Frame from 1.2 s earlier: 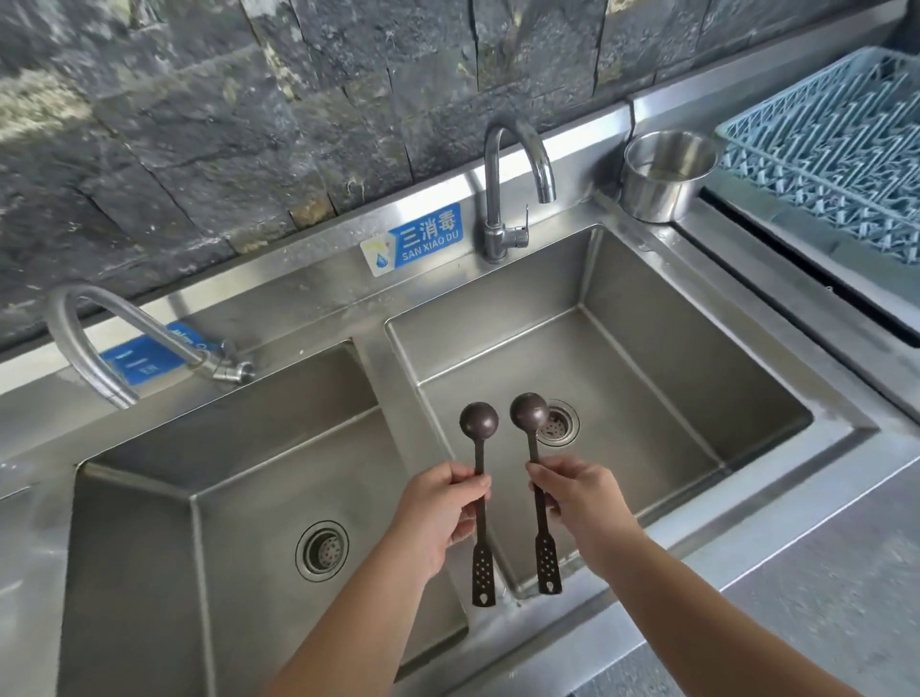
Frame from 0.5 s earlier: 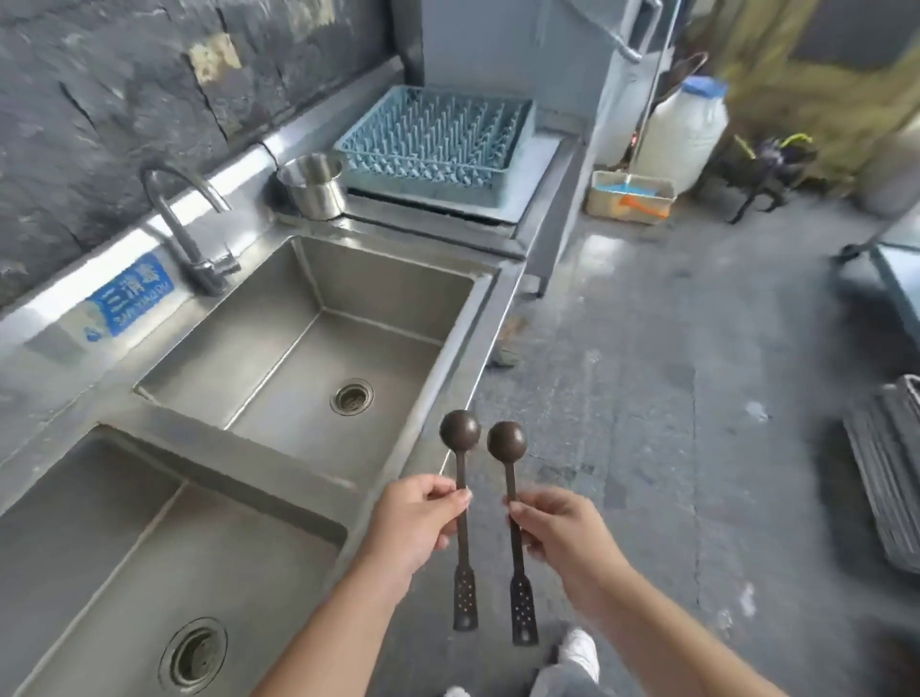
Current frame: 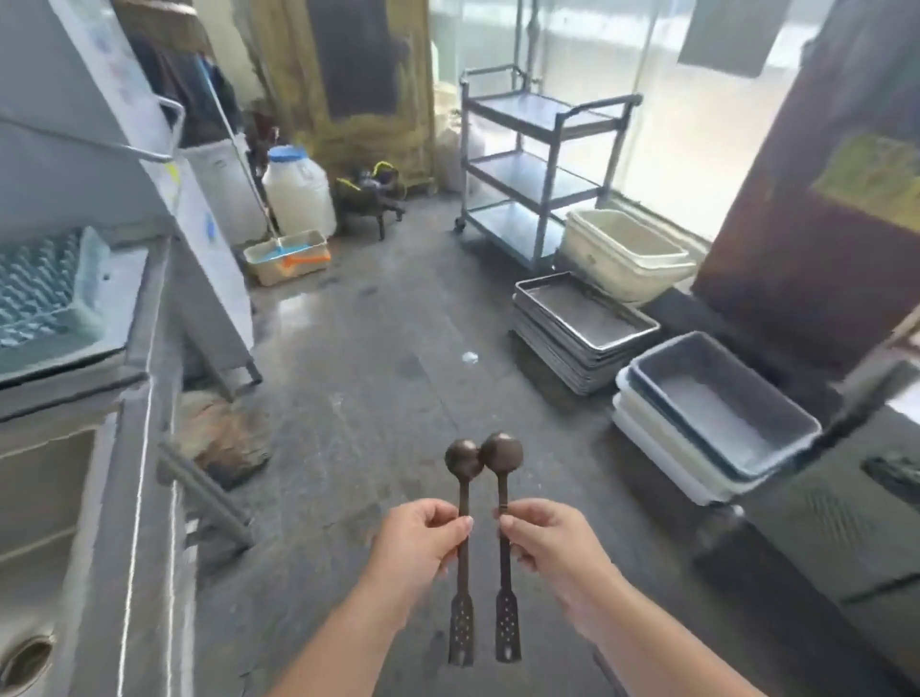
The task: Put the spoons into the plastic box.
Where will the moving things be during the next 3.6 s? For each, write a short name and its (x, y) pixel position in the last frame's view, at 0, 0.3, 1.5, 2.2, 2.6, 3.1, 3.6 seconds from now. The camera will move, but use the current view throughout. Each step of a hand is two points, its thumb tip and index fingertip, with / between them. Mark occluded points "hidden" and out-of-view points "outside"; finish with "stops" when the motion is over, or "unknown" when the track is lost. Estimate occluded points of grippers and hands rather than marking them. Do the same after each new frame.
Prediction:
dark brown long-handled spoon: (463, 546) (733, 566) outside outside outside outside outside
dark brown long-handled spoon: (503, 542) (799, 593) outside outside outside outside outside
left hand: (470, 522)/(469, 529) (747, 550)/(745, 556) outside outside outside outside outside
right hand: (496, 523)/(486, 527) (786, 566)/(772, 562) outside outside outside outside outside

